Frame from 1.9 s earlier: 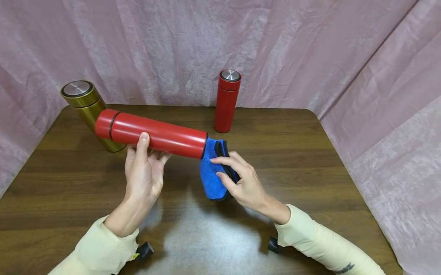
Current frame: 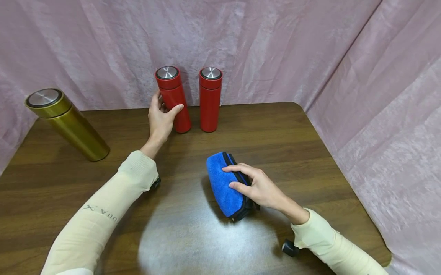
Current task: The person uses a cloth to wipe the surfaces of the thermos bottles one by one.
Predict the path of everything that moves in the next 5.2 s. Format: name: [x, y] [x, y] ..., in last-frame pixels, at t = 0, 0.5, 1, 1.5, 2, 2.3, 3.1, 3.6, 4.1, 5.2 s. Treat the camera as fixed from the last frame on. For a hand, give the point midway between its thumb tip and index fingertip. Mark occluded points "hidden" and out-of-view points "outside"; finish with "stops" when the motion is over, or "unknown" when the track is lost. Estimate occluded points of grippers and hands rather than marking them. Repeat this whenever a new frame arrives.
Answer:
gold thermos bottle: [72, 128] [72, 128] [72, 128] [72, 128] [72, 128] [72, 128] [73, 126] [76, 129] [97, 133] [177, 148]
blue cloth with black trim: [228, 186] [226, 186] [227, 182] [231, 176] [230, 174] [232, 173] [240, 172] [248, 169] [253, 167] [256, 164]
left hand: [171, 96] [176, 97] [165, 103] [134, 130] [75, 145] [56, 138] [73, 124] [79, 126] [102, 132] [176, 148]
right hand: [224, 178] [222, 177] [223, 175] [228, 168] [226, 164] [229, 162] [238, 162] [246, 160] [252, 158] [255, 154]

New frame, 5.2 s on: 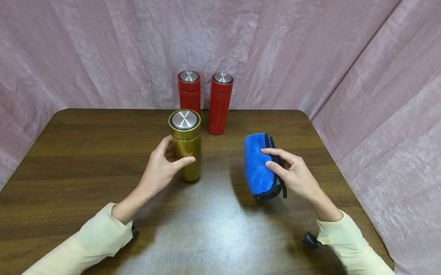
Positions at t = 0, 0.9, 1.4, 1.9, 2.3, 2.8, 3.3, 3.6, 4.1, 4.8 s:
gold thermos bottle: [187, 147] [213, 161] stops
blue cloth with black trim: [263, 166] [269, 164] [266, 159] [248, 146] [257, 156] [249, 162] [236, 153] [231, 143] [246, 138] [251, 155]
left hand: [187, 147] [210, 162] stops
right hand: [262, 157] [267, 155] [266, 149] [246, 131] [250, 143] [242, 148] [229, 139] [225, 130] [238, 126] [240, 142]

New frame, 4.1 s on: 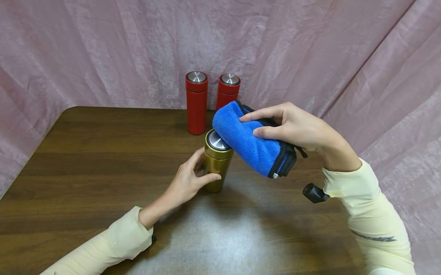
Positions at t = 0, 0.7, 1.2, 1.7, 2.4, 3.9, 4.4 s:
blue cloth with black trim: [253, 140] [258, 157] [246, 148] [250, 136] [263, 154] [245, 130] [253, 125]
right hand: [245, 128] [248, 143] [235, 134] [241, 123] [250, 140] [237, 117] [247, 110]

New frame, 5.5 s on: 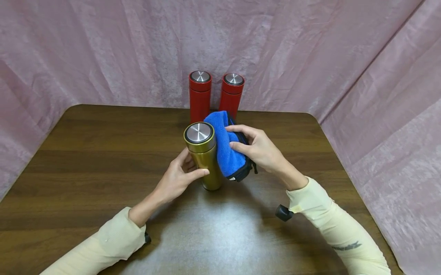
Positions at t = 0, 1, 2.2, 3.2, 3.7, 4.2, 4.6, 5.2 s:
gold thermos bottle: [205, 157] [207, 157] [209, 157] [210, 157] [208, 149] [209, 147] stops
blue cloth with black trim: [229, 146] [237, 176] [238, 136] [235, 171] [237, 174] [242, 132] [228, 137] [229, 170]
left hand: [205, 158] [206, 156] [209, 157] [209, 155] [207, 144] [206, 140] stops
right hand: [225, 137] [227, 166] [235, 129] [227, 163] [231, 163] [240, 128] [226, 136] [226, 169]

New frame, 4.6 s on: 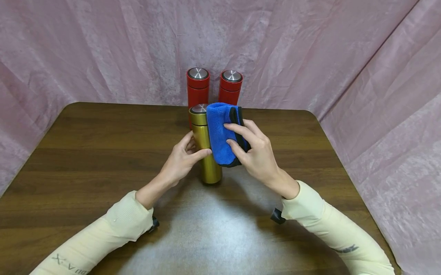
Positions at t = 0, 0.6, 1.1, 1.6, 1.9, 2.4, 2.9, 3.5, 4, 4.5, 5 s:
blue cloth with black trim: [226, 134] [227, 168] [239, 196] [244, 181] [243, 162] [235, 135] [226, 156] [233, 180] [232, 176] [218, 171] [224, 190]
right hand: [224, 134] [224, 167] [231, 190] [233, 172] [235, 153] [233, 131] [223, 153] [229, 178] [232, 177] [217, 174] [219, 189]

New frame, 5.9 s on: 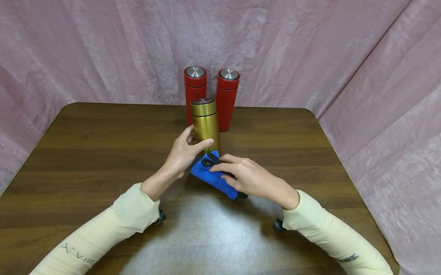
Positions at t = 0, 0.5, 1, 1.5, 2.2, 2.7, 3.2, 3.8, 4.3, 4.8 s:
gold thermos bottle: [207, 137] [207, 137] [196, 132] [171, 120] [169, 127] [170, 128] [168, 128] [169, 126] [172, 128] [171, 130]
blue cloth with black trim: [218, 176] [226, 194] [241, 190] [247, 165] [220, 158] [229, 144] [224, 158] [218, 171] [219, 167] [225, 153]
left hand: [206, 132] [205, 131] [193, 127] [164, 119] [161, 121] [163, 121] [160, 121] [159, 121] [161, 122] [163, 123]
right hand: [215, 175] [218, 189] [233, 183] [247, 158] [223, 160] [230, 141] [223, 152] [216, 166] [217, 167] [224, 148]

